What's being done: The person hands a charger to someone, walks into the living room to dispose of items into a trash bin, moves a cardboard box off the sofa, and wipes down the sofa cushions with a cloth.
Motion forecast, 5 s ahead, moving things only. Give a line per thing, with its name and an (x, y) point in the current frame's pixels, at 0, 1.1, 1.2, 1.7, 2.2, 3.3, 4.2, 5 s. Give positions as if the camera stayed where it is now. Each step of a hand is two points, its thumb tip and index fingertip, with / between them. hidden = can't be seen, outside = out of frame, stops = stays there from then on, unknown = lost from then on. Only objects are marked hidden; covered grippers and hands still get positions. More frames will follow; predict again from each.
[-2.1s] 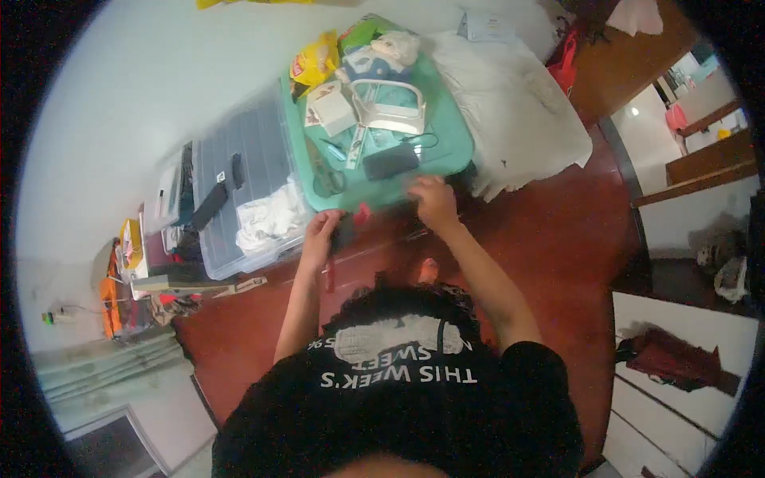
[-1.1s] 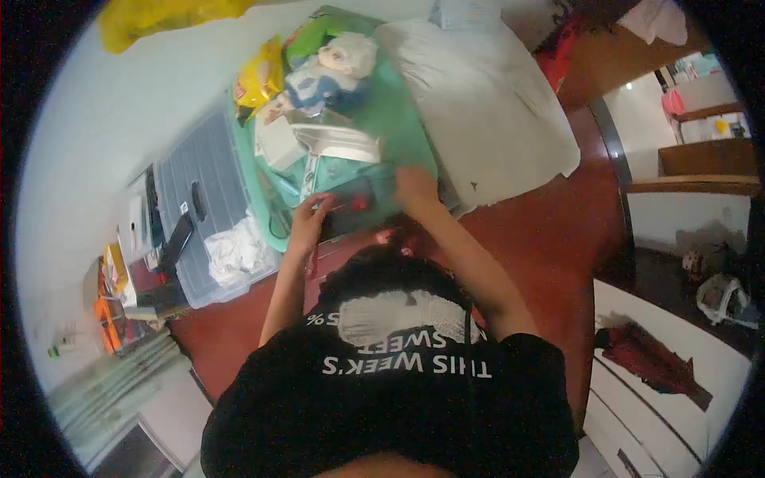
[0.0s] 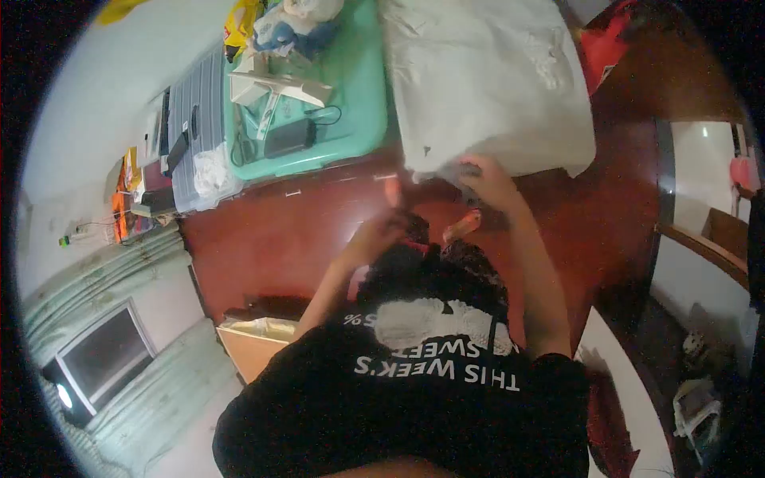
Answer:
black and red package: (410, 228) (631, 210) (655, 209) (690, 191) (694, 161) (721, 113) hidden hidden
gray cloth: (460, 176) (636, 294) (649, 290) (679, 291) (716, 231) (736, 196) hidden hidden
left hand: (402, 233)/(404, 222) (633, 214)/(624, 206) (658, 209)/(648, 199) (688, 189)/(686, 180) (694, 167)/(692, 153) (723, 115)/(720, 109) unknown
right hand: (464, 187)/(454, 175) (646, 296)/(646, 286) (658, 292)/(656, 284) (684, 301)/(688, 288) (715, 239)/(715, 230) (739, 196)/(737, 194) unknown

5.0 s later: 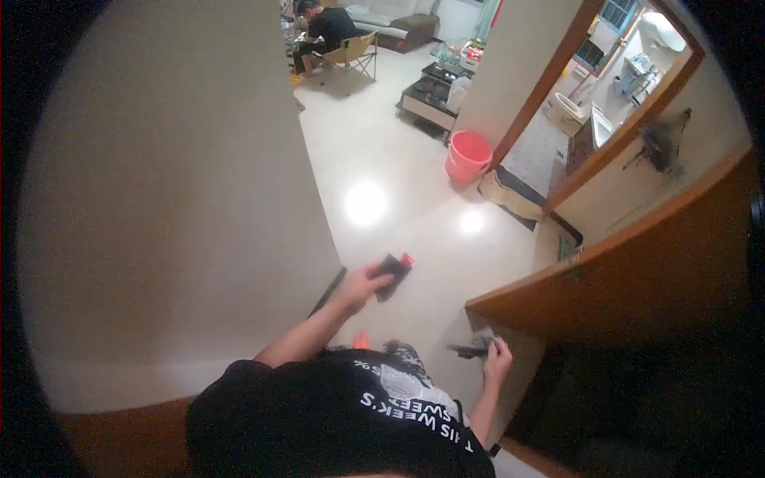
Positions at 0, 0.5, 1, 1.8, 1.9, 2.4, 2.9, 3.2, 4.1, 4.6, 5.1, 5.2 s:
black and red package: (392, 274) (401, 186) (367, 160) (371, 71) (365, 66) (354, 66) (357, 33) (364, 34) (387, 17) (387, 8) (372, 9) (370, 9)
gray cloth: (473, 345) (493, 251) (447, 150) (442, 97) (439, 81) (410, 57) (413, 40) (409, 43) (415, 22) (418, 11) (402, 7) (400, 5)
left hand: (392, 282)/(394, 273) (405, 180)/(405, 180) (371, 151)/(370, 152) (374, 62)/(373, 63) (368, 56)/(367, 57) (357, 54)/(357, 56) (358, 25)/(357, 26) (365, 26)/(364, 27) (388, 12)/(387, 12) (387, 4)/(385, 4) (375, 4)/(373, 4) (373, 5)/(371, 5)
right hand: (491, 345)/(493, 339) (509, 228)/(507, 228) (462, 140)/(461, 139) (447, 84)/(448, 86) (441, 70)/(441, 71) (413, 49)/(413, 51) (416, 39)/(418, 41) (414, 38)/(416, 40) (418, 19)/(419, 21) (418, 9)/(419, 10) (404, 5)/(404, 5) (402, 3)/(401, 4)

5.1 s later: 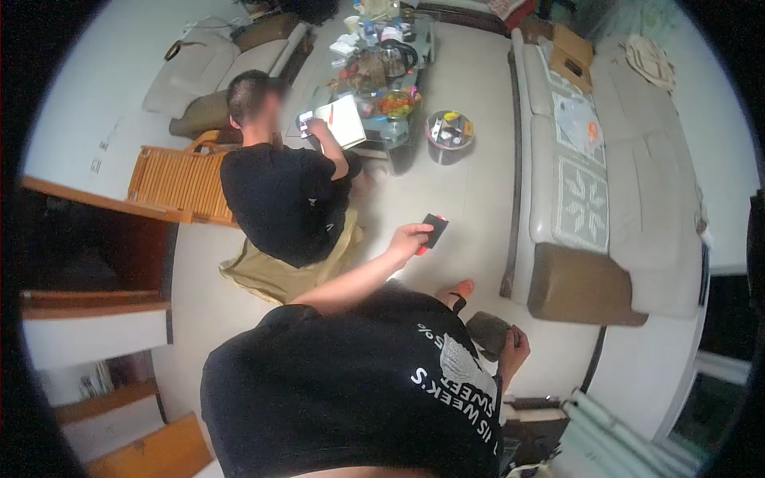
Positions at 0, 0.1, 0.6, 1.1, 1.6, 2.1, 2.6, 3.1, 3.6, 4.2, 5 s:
black and red package: (433, 232) (439, 221) (446, 181) (452, 119) (451, 121) (458, 119) (449, 127) stops
gray cloth: (488, 333) (517, 313) (547, 253) (554, 201) (534, 188) (536, 189) (542, 176) (579, 182) (598, 286) (584, 311) (597, 294)
left hand: (426, 240)/(433, 231) (436, 229)/(441, 217) (448, 184)/(446, 179) (450, 114)/(450, 117) (452, 116)/(450, 112) (467, 120)/(460, 114) (468, 159)/(468, 158) (566, 174)/(572, 176) (604, 258)/(602, 256) (600, 307)/(600, 310) (609, 251)/(607, 255)
right hand: (511, 333)/(515, 328) (534, 314)/(536, 309) (568, 249)/(569, 244) (564, 199)/(563, 196) (551, 189)/(551, 192) (548, 192)/(548, 195) (549, 179)/(551, 180) (590, 181)/(593, 181) (600, 311)/(602, 318) (572, 291)/(576, 290) (607, 313)/(610, 302)

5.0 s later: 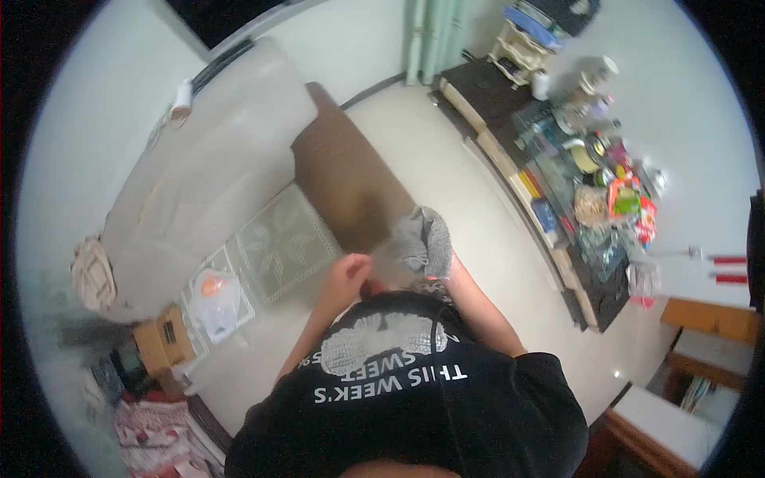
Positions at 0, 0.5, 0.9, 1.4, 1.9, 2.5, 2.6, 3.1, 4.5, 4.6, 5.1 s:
gray cloth: (420, 247) (463, 262) (488, 194) (499, 165) (462, 111) (370, 84) (351, 80) (269, 48) (197, 147) (197, 150) (226, 124)
left hand: (367, 268)/(368, 263) (410, 256)/(412, 249) (440, 209)/(439, 204) (444, 187)/(437, 183) (409, 130)/(403, 128) (351, 127)/(345, 128) (350, 135)/(344, 135) (316, 108)/(309, 111) (366, 110)/(362, 117) (371, 112)/(369, 120) (371, 132)/(365, 138)
right hand: (423, 215)/(408, 219) (470, 240)/(456, 239) (503, 185)/(488, 182) (507, 155)/(491, 156) (459, 98)/(451, 107) (370, 71)/(363, 78) (348, 62)/(345, 70) (264, 49)/(266, 46) (198, 148)/(190, 150) (197, 149)/(189, 153) (236, 120)/(227, 124)

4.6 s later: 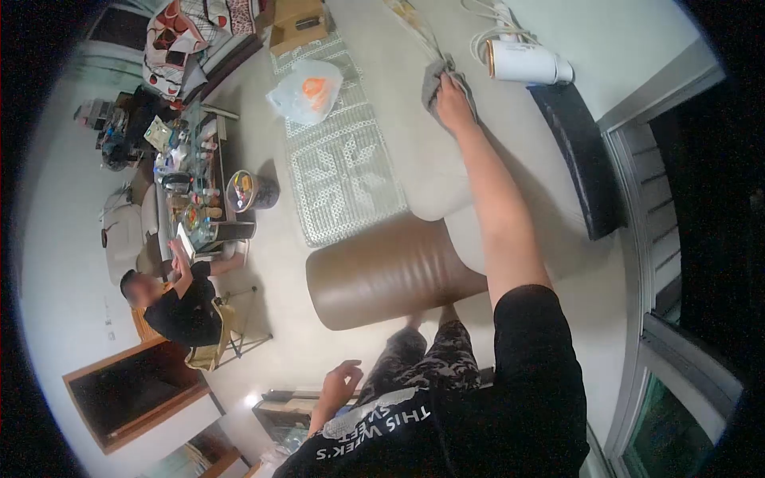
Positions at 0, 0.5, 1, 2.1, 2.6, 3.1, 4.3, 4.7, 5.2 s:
gray cloth: (445, 91) (462, 153) (435, 246) (337, 249) (348, 290) (405, 289) (540, 266) (528, 273) (415, 301)
left hand: (360, 373)/(359, 364) (333, 363)/(333, 354) (324, 362)/(324, 354) (342, 402)/(340, 396) (338, 397)/(336, 391) (335, 386)/(336, 380) (382, 390)/(385, 382) (361, 409)/(361, 403) (358, 434)/(358, 429)
right hand: (443, 92)/(444, 75) (464, 172)/(464, 153) (434, 254)/(441, 235) (327, 255)/(331, 250) (353, 295)/(345, 284) (385, 294)/(389, 281) (521, 250)/(536, 242) (512, 270)/(530, 276) (405, 303)/(424, 312)

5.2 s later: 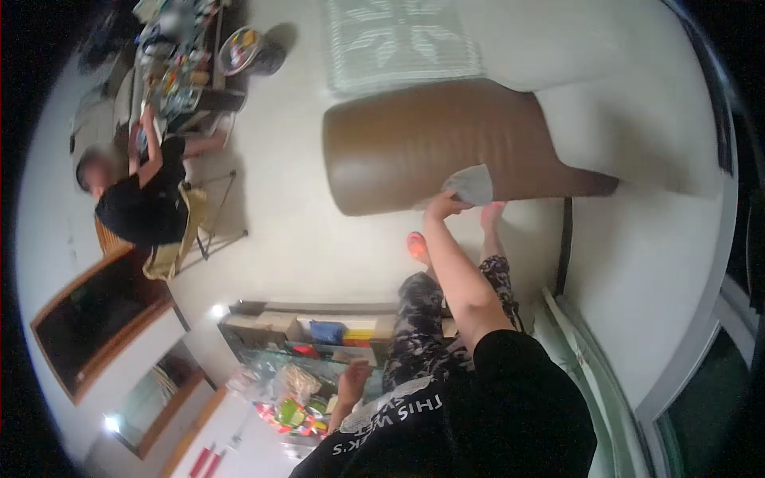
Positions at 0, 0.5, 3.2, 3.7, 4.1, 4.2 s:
gray cloth: (464, 189) (328, 192) (609, 40) outside hidden hidden
left hand: (367, 371)/(366, 363) (362, 403)/(365, 400) (171, 34)/(166, 37) outside outside outside
right hand: (451, 190)/(472, 206) (330, 182)/(339, 177) (634, 49)/(630, 70) outside unknown

